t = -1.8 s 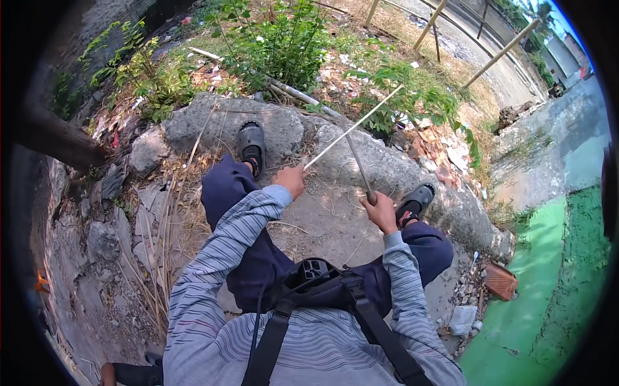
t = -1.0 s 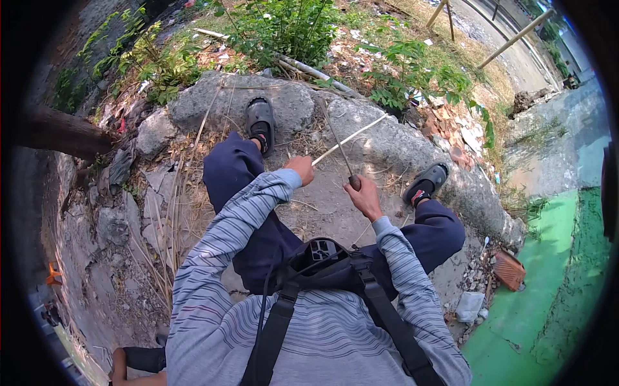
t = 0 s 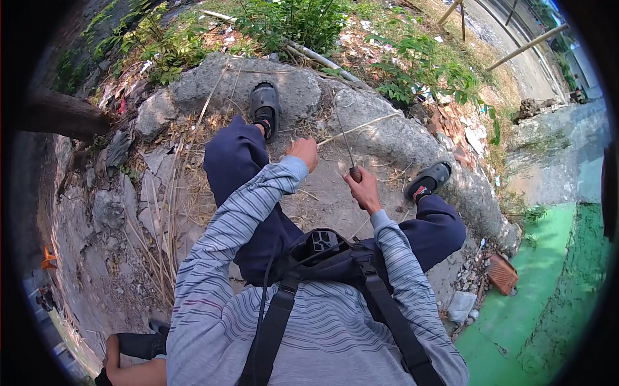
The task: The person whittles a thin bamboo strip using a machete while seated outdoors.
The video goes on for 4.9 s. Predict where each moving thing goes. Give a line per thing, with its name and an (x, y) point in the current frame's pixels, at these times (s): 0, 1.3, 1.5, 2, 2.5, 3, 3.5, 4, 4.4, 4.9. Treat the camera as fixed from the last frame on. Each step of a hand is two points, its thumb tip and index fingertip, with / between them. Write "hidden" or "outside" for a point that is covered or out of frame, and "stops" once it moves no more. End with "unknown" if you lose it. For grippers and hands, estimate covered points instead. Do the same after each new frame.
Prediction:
thin bamboo strip: (353, 130) (357, 134) (355, 134) (354, 135) (354, 133) (355, 133) (353, 137) (349, 141) (340, 141) (328, 150)
machete: (345, 140) (323, 143) (318, 143) (317, 141) (326, 137) (320, 136) (328, 134) (341, 132) (335, 133) (347, 131)
left hand: (313, 152)/(310, 150) (319, 169)/(314, 165) (315, 169)/(313, 163) (316, 165)/(314, 163) (315, 165)/(313, 164) (314, 165)/(312, 164) (314, 168)/(312, 166) (311, 171)/(309, 170) (301, 176)/(297, 172) (292, 190)/(288, 186)
right hand: (345, 175)/(353, 178) (331, 185)/(340, 186) (329, 185)/(340, 189) (334, 185)/(341, 189) (339, 179)/(346, 184) (337, 179)/(343, 182) (344, 176)/(348, 177) (351, 172)/(354, 173) (349, 173)/(352, 173) (355, 171)/(358, 173)

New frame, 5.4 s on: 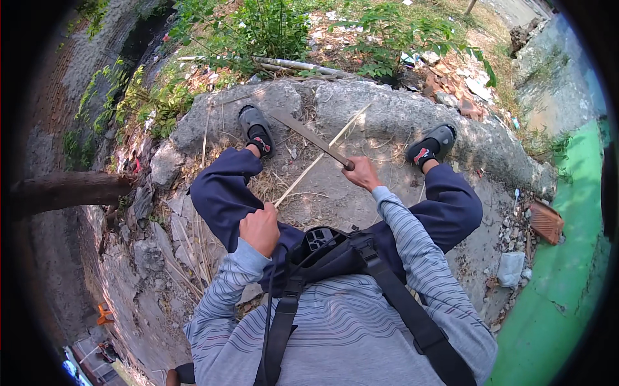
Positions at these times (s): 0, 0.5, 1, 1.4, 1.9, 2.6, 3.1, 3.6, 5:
thin bamboo strip: (316, 161) (292, 176) (297, 176) (297, 177) (291, 176) (304, 176) (303, 176) (302, 179) (289, 172)
machete: (314, 139) (293, 153) (306, 143) (317, 141) (318, 132) (324, 132) (327, 131) (357, 143) (299, 137)
left hand: (274, 213)/(266, 216) (251, 227)/(243, 233) (256, 227)/(250, 233) (257, 227)/(250, 234) (164, 199)/(149, 178) (292, 169)/(308, 181) (281, 171)/(297, 183) (283, 175)/(297, 187) (249, 167)/(270, 173)
right hand: (344, 169)/(349, 168) (330, 181)/(333, 179) (336, 179)/(340, 178) (339, 176)/(344, 176) (338, 173)/(344, 175) (341, 174)/(349, 175) (342, 170)/(348, 170) (355, 170)/(359, 175) (321, 177)/(328, 177)

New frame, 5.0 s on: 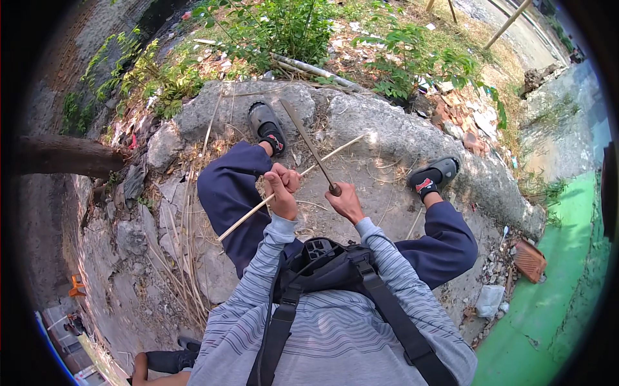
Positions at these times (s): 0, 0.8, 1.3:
thin bamboo strip: (294, 180) (302, 176) (312, 124)
machete: (311, 148) (333, 143) (341, 127)
left hand: (265, 174)/(283, 182) (285, 165)/(301, 175) (309, 98)/(323, 116)
right hand: (328, 192)/(333, 193) (342, 186)/(348, 189) (340, 174)/(344, 181)

